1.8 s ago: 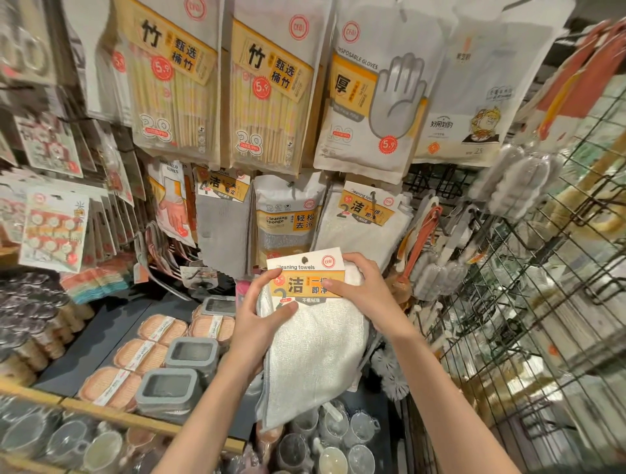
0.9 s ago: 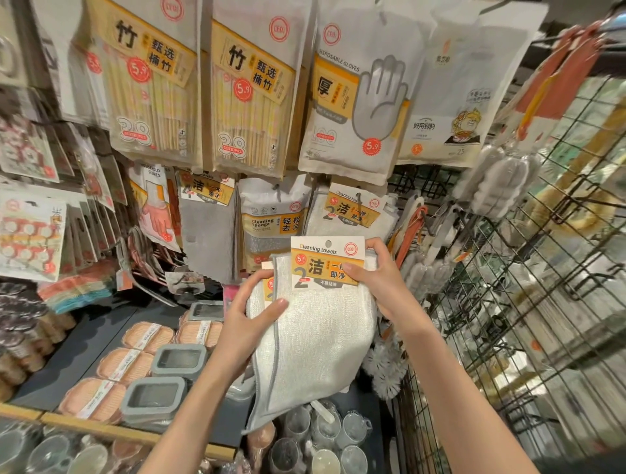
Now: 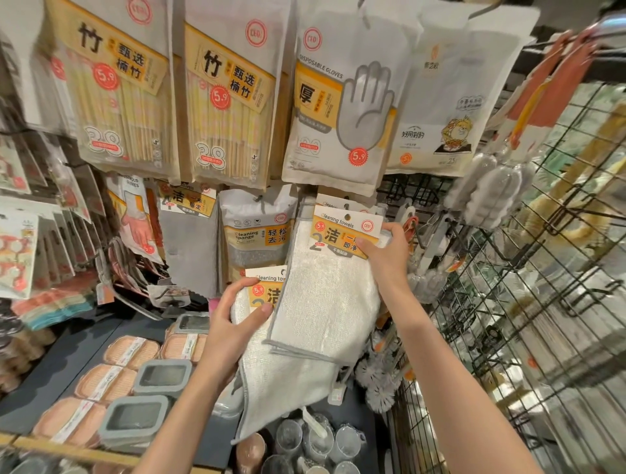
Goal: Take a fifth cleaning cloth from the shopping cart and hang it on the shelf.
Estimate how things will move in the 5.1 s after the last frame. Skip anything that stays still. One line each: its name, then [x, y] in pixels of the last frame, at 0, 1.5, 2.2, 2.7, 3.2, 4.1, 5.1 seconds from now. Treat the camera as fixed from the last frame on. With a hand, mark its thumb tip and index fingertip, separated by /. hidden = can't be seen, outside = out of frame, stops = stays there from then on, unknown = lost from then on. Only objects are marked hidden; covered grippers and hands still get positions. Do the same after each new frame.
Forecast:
white cleaning cloth with yellow label: [328, 283] [334, 256] [329, 248] stops
white cleaning cloth with yellow label: [274, 366] [274, 366] [243, 397] [247, 399] [256, 398] [267, 379] [322, 301]
left hand: [275, 305]/[261, 280] [249, 320]/[239, 296] [230, 338]/[217, 312] [232, 342]/[223, 310] [247, 339]/[228, 300] [239, 330]/[231, 319] [241, 326]/[228, 310]
right hand: [358, 238]/[374, 227] [344, 250]/[361, 213] [292, 289]/[287, 280] [273, 330]/[282, 293] [286, 327]/[305, 297] [302, 318]/[313, 295] [354, 258]/[370, 240]

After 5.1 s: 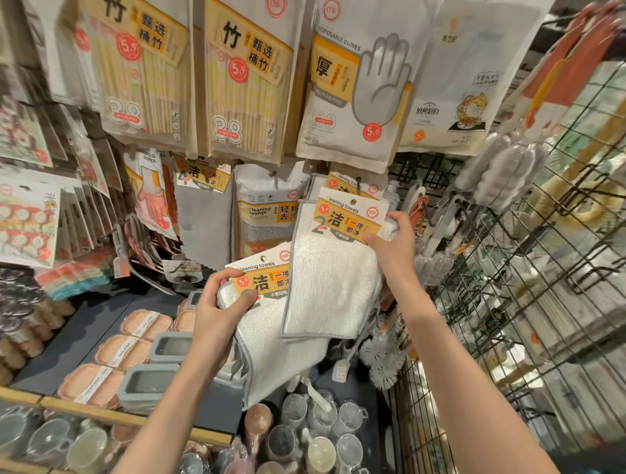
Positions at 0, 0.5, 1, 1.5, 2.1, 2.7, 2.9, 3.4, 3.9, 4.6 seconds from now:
white cleaning cloth with yellow label: [335, 269] [347, 253] [351, 235] [352, 219] [347, 232] stops
white cleaning cloth with yellow label: [272, 332] [278, 324] [284, 315] [278, 311] [280, 321] [280, 335] [281, 337] [288, 335] [297, 327] [321, 304]
left hand: [256, 293]/[244, 277] [259, 286]/[249, 271] [260, 284]/[250, 268] [249, 285]/[238, 269] [253, 290]/[243, 267] [256, 300]/[223, 267] [257, 300]/[236, 274] [269, 309]/[256, 277] [264, 305]/[250, 279] [259, 303]/[250, 276]
right hand: [365, 233]/[381, 216] [372, 221]/[392, 203] [370, 213]/[370, 201] [366, 214]/[371, 195] [343, 239]/[349, 219] [290, 297]/[300, 259] [292, 299]/[308, 272] [305, 293]/[321, 274] [317, 283]/[332, 265] [348, 253]/[370, 227]

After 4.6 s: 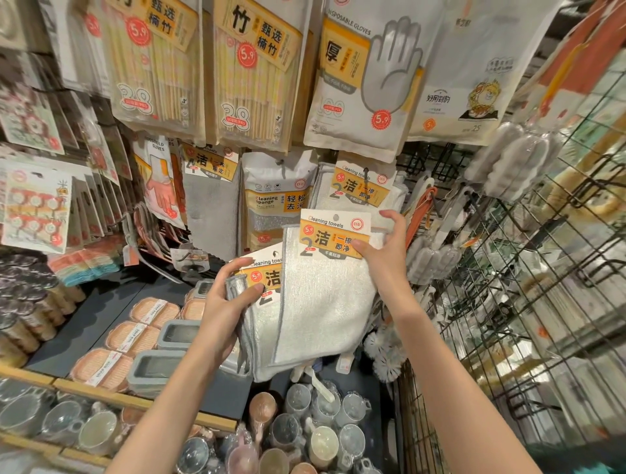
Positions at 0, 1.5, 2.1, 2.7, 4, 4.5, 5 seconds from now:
white cleaning cloth with yellow label: [326, 291] [350, 226] [348, 216] [352, 212] [352, 212] [352, 212] hidden
white cleaning cloth with yellow label: [264, 318] [284, 297] [275, 306] [280, 315] [301, 307] [334, 278] [348, 246]
white cleaning cloth with yellow label: hidden hidden hidden hidden [244, 318] [271, 311] [280, 299]
left hand: [265, 290]/[256, 263] [257, 278]/[249, 253] [247, 289]/[236, 259] [257, 293]/[235, 257] [257, 296]/[242, 275] [265, 290]/[253, 264] [267, 280]/[255, 255]
right hand: [353, 242]/[377, 216] [371, 209]/[376, 183] [351, 230]/[361, 203] [287, 279]/[299, 244] [327, 269]/[343, 252] [366, 236]/[378, 219] [386, 209]/[400, 195]

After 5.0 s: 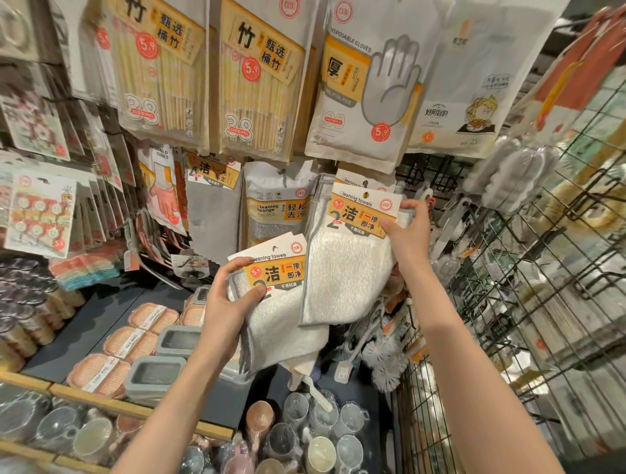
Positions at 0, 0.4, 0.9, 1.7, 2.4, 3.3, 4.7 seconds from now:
white cleaning cloth with yellow label: [347, 256] [348, 251] [349, 237] [351, 232] [353, 225] stops
white cleaning cloth with yellow label: [279, 308] [277, 308] [273, 304] [273, 311] [282, 326] [290, 330] [343, 274]
left hand: [266, 288]/[255, 264] [263, 288]/[253, 264] [254, 290]/[242, 263] [253, 290]/[233, 259] [263, 299]/[243, 271] [266, 307]/[250, 274] [254, 287]/[248, 269]
right hand: [385, 220]/[398, 206] [385, 216]/[401, 203] [378, 215]/[371, 203] [366, 228]/[370, 204] [312, 278]/[318, 255] [316, 291]/[331, 267] [377, 235]/[376, 226]

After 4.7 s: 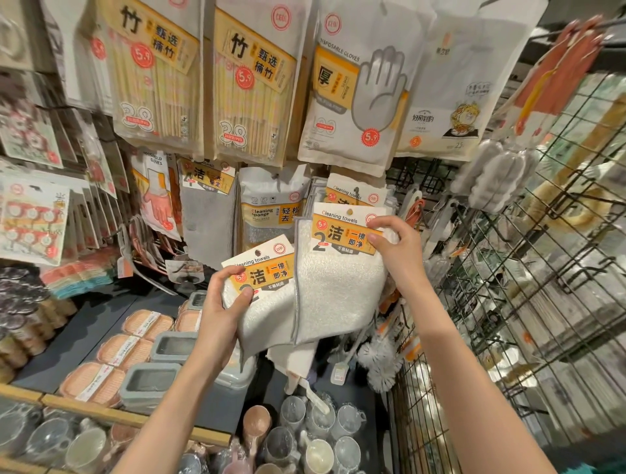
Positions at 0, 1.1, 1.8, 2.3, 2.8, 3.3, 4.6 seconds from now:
white cleaning cloth with yellow label: [337, 274] [348, 236] [350, 230] [350, 217] [350, 217] [350, 217] hidden
white cleaning cloth with yellow label: [266, 298] [275, 299] [279, 296] [288, 298] [308, 301] [343, 257] [347, 232]
left hand: [251, 288]/[245, 270] [244, 281]/[241, 268] [250, 278]/[246, 264] [261, 279]/[258, 265] [288, 272]/[285, 255] [324, 243]/[326, 212] [323, 227]/[330, 192]
right hand: [369, 235]/[367, 226] [368, 219]/[366, 201] [364, 230]/[373, 206] [304, 273]/[314, 231] [331, 270]/[331, 246] [376, 230]/[371, 210] [369, 226]/[374, 195]

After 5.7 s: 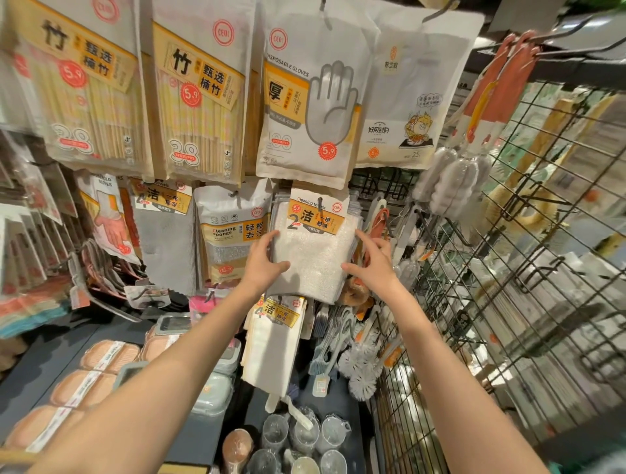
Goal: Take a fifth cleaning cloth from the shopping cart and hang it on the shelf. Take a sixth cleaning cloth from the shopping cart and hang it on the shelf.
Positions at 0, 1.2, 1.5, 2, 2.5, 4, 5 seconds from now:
left hand: [288, 266]/[278, 232] outside unknown
right hand: [342, 264]/[356, 231] outside unknown

